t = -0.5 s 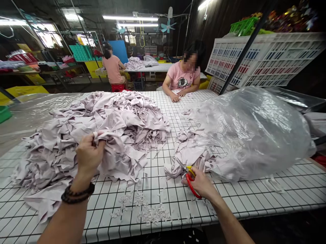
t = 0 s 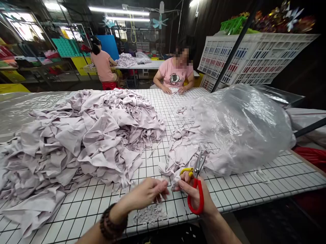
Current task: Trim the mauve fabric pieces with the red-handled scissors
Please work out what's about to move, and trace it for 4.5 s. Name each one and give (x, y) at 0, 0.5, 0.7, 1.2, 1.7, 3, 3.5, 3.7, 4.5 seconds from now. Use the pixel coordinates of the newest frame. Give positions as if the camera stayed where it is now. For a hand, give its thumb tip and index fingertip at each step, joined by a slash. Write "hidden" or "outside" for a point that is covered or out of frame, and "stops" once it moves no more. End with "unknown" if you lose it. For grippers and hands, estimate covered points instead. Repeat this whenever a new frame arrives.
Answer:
red and yellow handled scissors: (195, 178) (180, 170) (176, 171) (172, 178) (172, 181) (172, 187) (173, 189) (173, 189) (176, 155)
mauve fabric piece: (174, 172) (170, 175) (167, 176) (159, 181) (159, 183) (161, 184) (161, 186) (161, 186) (149, 175)
left hand: (165, 176)/(166, 194) (163, 177)/(165, 178) (158, 171)/(160, 172) (154, 173)/(156, 179) (158, 179)/(161, 185) (158, 180)/(158, 188) (159, 181)/(159, 188) (158, 181)/(159, 189) (119, 147)/(117, 154)
right hand: (180, 181)/(187, 183) (176, 177)/(176, 171) (171, 173)/(171, 169) (172, 179)/(174, 181) (166, 187)/(167, 183) (167, 192)/(176, 189) (167, 190)/(177, 192) (167, 191)/(178, 195) (168, 162)/(171, 159)

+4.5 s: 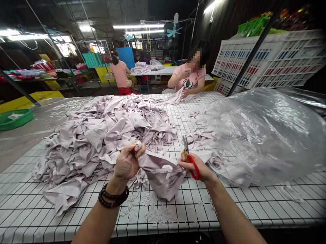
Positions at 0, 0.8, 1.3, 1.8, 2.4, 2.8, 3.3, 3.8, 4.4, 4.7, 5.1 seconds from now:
red and yellow handled scissors: (188, 158) (178, 176) (165, 187) (184, 176) (203, 177) (193, 187) (191, 187) (191, 190) (210, 174) (196, 140) (201, 130)
mauve fabric piece: (162, 174) (160, 171) (161, 167) (169, 175) (173, 177) (170, 173) (169, 174) (169, 174) (171, 177) (128, 146) (127, 151)
left hand: (137, 145)/(136, 151) (152, 161)/(149, 165) (163, 169)/(164, 180) (174, 172)/(178, 180) (172, 171)/(176, 176) (175, 176)/(177, 183) (175, 178)/(176, 186) (175, 179)/(176, 187) (170, 185)/(170, 175) (125, 138)/(125, 133) (130, 133)/(127, 133)
right hand: (180, 164)/(184, 162) (172, 183)/(173, 179) (169, 186)/(167, 188) (176, 174)/(183, 172) (189, 181)/(196, 180) (185, 194)/(196, 189) (186, 192)/(194, 190) (185, 191)/(196, 194) (204, 175)/(210, 178) (195, 140)/(197, 140) (192, 128)/(195, 130)

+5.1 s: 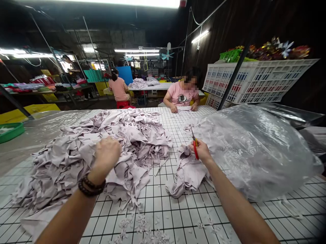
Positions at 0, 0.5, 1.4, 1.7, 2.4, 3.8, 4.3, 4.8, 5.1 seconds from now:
red and yellow handled scissors: (195, 144) (189, 175) (200, 183) (210, 196) (167, 166) (197, 191) (205, 209) (196, 208) (197, 209)
mauve fabric piece: (188, 174) (176, 178) (179, 177) (182, 177) (173, 186) (179, 182) (173, 183) stops
left hand: (126, 148)/(124, 148) (170, 184)/(170, 183) (180, 190)/(189, 192) (184, 186)/(190, 198) (169, 194)/(170, 196) (174, 193)/(176, 200) (179, 194)/(182, 201) (180, 198)/(182, 206) (180, 198)/(182, 207)
right hand: (187, 142)/(190, 144) (184, 182)/(183, 175) (187, 180)/(193, 184) (194, 190)/(198, 201) (167, 168)/(165, 167) (195, 192)/(194, 187) (197, 215)/(206, 209) (192, 214)/(197, 206) (193, 212)/(199, 208)

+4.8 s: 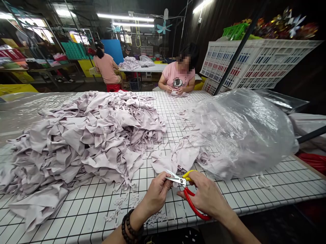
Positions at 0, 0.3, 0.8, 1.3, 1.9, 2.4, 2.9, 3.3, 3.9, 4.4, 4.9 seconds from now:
red and yellow handled scissors: (186, 186) (187, 187) (188, 188) (195, 169) (160, 160) (189, 144) (183, 180) (177, 200) (160, 170) (170, 172) (169, 179)
mauve fabric piece: (165, 165) (165, 164) (165, 165) (163, 168) (144, 163) (149, 155) (156, 159) (153, 162) (148, 167) (149, 164) (150, 163)
left hand: (172, 179)/(174, 185) (172, 179)/(174, 186) (173, 180)/(174, 187) (147, 176)/(151, 177) (121, 169)/(123, 170) (118, 151)/(118, 154) (158, 130)/(156, 134) (163, 172)/(168, 178) (150, 177)/(153, 180) (152, 171)/(155, 175) (155, 172)/(156, 176)
right hand: (183, 191)/(188, 184) (184, 190)/(189, 186) (183, 190)/(192, 190) (188, 173)/(191, 171) (162, 165)/(161, 161) (180, 144)/(184, 143) (174, 182)/(180, 182) (169, 205)/(177, 206) (153, 172)/(155, 168) (164, 177)/(169, 174) (163, 183)/(170, 179)

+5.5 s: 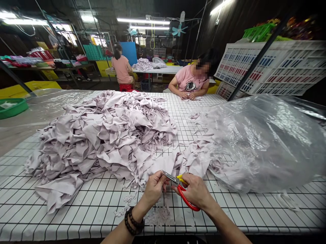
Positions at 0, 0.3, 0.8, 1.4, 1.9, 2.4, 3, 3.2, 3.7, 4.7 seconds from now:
red and yellow handled scissors: (181, 185) (184, 185) (204, 157) (197, 173) (189, 163) (185, 156) (189, 174) (203, 171) (192, 149) (198, 180)
mauve fabric piece: (162, 165) (161, 164) (141, 148) (131, 142) stops
mauve fabric piece: hidden hidden (185, 167) (178, 176) (176, 175) (175, 176) (179, 177) (183, 175) (187, 175) (181, 188)
left hand: (167, 175)/(168, 181) (168, 175)/(169, 176) (140, 133)/(137, 134) (170, 173)/(166, 167) (163, 170)/(164, 165) (170, 164)/(169, 159) (182, 160)/(182, 165) (183, 165)/(181, 160) (184, 166)/(183, 173) (194, 190)/(189, 194)
right hand: (175, 186)/(183, 188) (179, 185)/(188, 188) (200, 157)/(202, 158) (192, 175)/(192, 170) (191, 166)/(191, 163) (184, 160)/(184, 156) (179, 177)/(184, 173) (191, 173)/(196, 174) (190, 155)/(191, 152) (193, 186)/(194, 180)

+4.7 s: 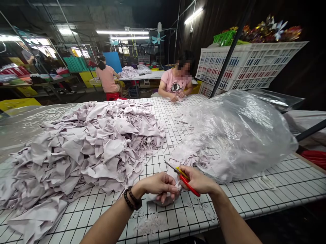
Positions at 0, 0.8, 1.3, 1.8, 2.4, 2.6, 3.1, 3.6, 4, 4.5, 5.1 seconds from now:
red and yellow handled scissors: (183, 179) (189, 176) (194, 189) (189, 188) (190, 191) (190, 191) (192, 174) (187, 172) (180, 193) (183, 194) (167, 182)
mauve fabric piece: (169, 190) (175, 181) (177, 182) (177, 182) (177, 182) (177, 184) (162, 174) (160, 165) (160, 178) (155, 174) (153, 176)
left hand: (179, 189)/(176, 194) (176, 173)/(178, 181) (176, 173)/(175, 180) (176, 175)/(175, 182) (177, 176)/(175, 183) (175, 174)/(174, 182) (148, 149)/(146, 155) (149, 127)/(146, 132) (167, 156)/(167, 168) (166, 190)/(169, 192) (154, 185)/(158, 188)
right hand: (180, 185)/(180, 179) (178, 177)/(183, 175) (187, 194)/(194, 190) (184, 192)/(189, 188) (183, 191)/(194, 195) (185, 190)/(196, 195) (187, 178)/(186, 172) (183, 173)/(185, 173) (181, 190)/(182, 195) (179, 197)/(175, 190) (158, 183)/(162, 179)

